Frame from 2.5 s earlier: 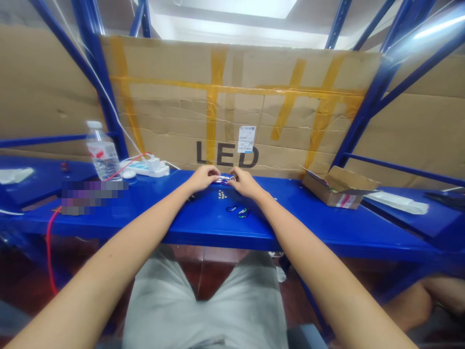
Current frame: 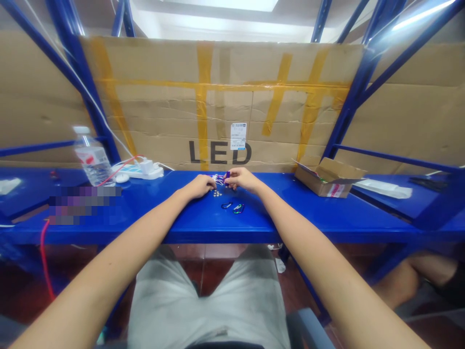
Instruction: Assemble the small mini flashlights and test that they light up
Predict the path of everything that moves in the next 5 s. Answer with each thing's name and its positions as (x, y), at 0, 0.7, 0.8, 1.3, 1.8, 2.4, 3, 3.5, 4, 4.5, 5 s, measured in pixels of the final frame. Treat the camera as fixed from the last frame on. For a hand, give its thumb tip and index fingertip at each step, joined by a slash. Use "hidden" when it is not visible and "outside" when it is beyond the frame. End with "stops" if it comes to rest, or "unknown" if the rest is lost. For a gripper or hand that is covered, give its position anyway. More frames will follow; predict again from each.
left hand: (214, 188)/(216, 191) (211, 187)/(214, 189) (206, 187)/(213, 187) (203, 189)/(207, 190) (203, 191)/(204, 191) (202, 189)/(204, 191) (221, 178)/(225, 178) (225, 180)/(230, 179) (225, 180)/(228, 178) (225, 180)/(226, 177) (227, 178)/(228, 173)
right hand: (223, 182)/(225, 180) (227, 189)/(224, 187) (227, 189)/(224, 187) (226, 190)/(224, 188) (226, 191)/(224, 188) (225, 191)/(223, 188) (228, 184)/(223, 184) (226, 182)/(222, 182) (228, 180)/(222, 180) (228, 176)/(221, 174) (231, 170)/(223, 169)

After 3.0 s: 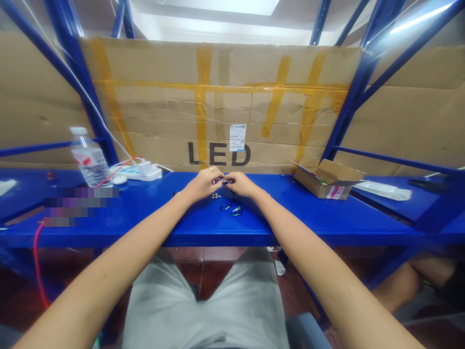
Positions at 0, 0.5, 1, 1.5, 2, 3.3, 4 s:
right hand: (228, 186)/(222, 186) (225, 184)/(221, 184) (227, 182)/(221, 182) (227, 177)/(220, 176) (230, 172)/(222, 170) (227, 175)/(222, 174) (231, 169)/(223, 170)

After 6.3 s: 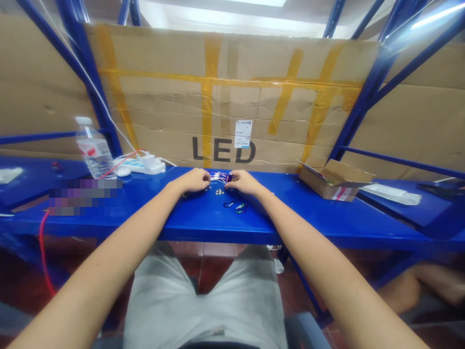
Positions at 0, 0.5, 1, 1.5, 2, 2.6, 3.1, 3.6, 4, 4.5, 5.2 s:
left hand: (207, 184)/(209, 186) (207, 189)/(210, 189) (207, 187)/(211, 189) (209, 188)/(210, 189) (209, 185)/(214, 183) (223, 173)/(223, 173) (228, 175)/(229, 173) (217, 174)/(220, 176) (202, 191)/(203, 192) (204, 191)/(206, 190) (210, 184)/(210, 185)

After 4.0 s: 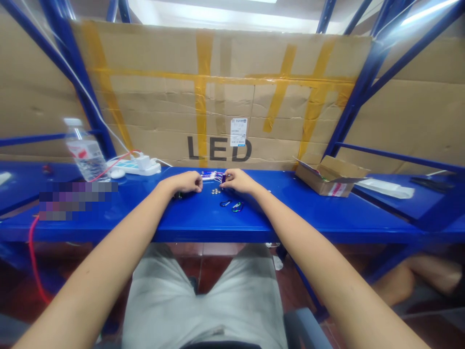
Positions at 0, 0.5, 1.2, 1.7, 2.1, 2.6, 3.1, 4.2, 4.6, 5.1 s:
purple mini flashlight body: (224, 178) (224, 180) (225, 180) (224, 178) (220, 176) (216, 171) (220, 173) (224, 176) stops
flashlight end cap with chain: hidden hidden hidden hidden hidden (235, 184) (228, 170) (229, 176) stops
left hand: (199, 191)/(201, 192) (201, 191)/(203, 190) (207, 184)/(207, 184) (224, 179)/(225, 179) (222, 178)/(221, 177) (219, 170)/(217, 166) (224, 176)/(224, 175) (224, 178)/(224, 179) stops
right hand: (220, 188)/(224, 183) (223, 188)/(224, 183) (226, 188)/(223, 184) (226, 186)/(224, 183) (223, 184)/(222, 182) (234, 188)/(237, 187) (228, 168)/(228, 170) (226, 179)/(230, 178) (231, 180)/(236, 177) (228, 178)/(233, 176)

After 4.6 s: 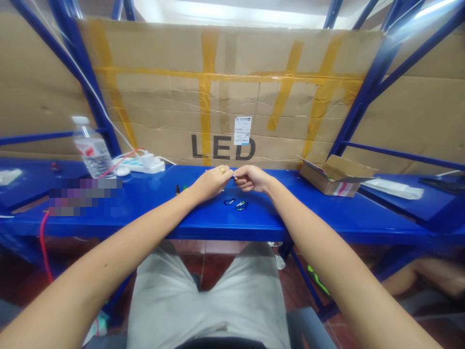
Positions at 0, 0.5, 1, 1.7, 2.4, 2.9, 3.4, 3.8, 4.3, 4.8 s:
purple mini flashlight body: (230, 174) (229, 174) (229, 174) (224, 173) (221, 171) (221, 171) (222, 172) (222, 174) stops
dark carabiner clip: (241, 207) (241, 207) (241, 207) (241, 207) (239, 204) (240, 201) (242, 192) (243, 183) (231, 180) hidden
green carabiner clip: (240, 205) (240, 205) (240, 205) (240, 205) (240, 205) (236, 199) (237, 194) (232, 194) stops
left hand: (229, 178)/(231, 180) (229, 175)/(229, 177) (228, 176)/(230, 179) (224, 171)/(227, 171) (220, 170)/(223, 170) (220, 170)/(222, 170) (223, 172)/(225, 172) (223, 175)/(226, 174) (221, 179)/(225, 178) (220, 178)/(223, 179)
right hand: (235, 179)/(240, 176) (231, 176)/(237, 175) (233, 177)/(239, 174) (241, 192)/(244, 192) (243, 208)/(241, 201) (245, 206)/(246, 203) (244, 198)/(246, 196) (243, 186)/(243, 184) (230, 180)/(226, 182) (229, 180)/(224, 184)

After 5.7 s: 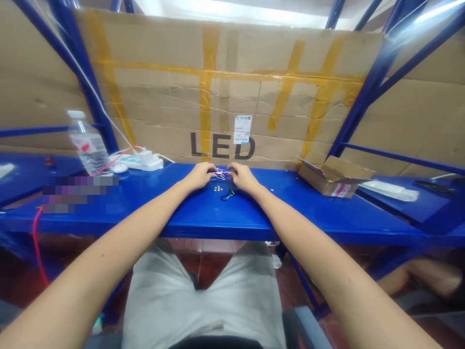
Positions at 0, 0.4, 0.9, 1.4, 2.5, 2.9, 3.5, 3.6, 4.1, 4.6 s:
left hand: (215, 175)/(218, 174) (222, 171)/(219, 168) (200, 145)/(217, 153) (200, 146)/(221, 156) (206, 148)/(222, 159) (206, 148)/(223, 159) (205, 148)/(224, 159) stops
right hand: (231, 173)/(225, 172) (222, 175)/(221, 170) (223, 174)/(220, 173) (220, 174)/(213, 173) (220, 176)/(215, 173) (220, 176)/(213, 170) (221, 175)/(213, 171) stops

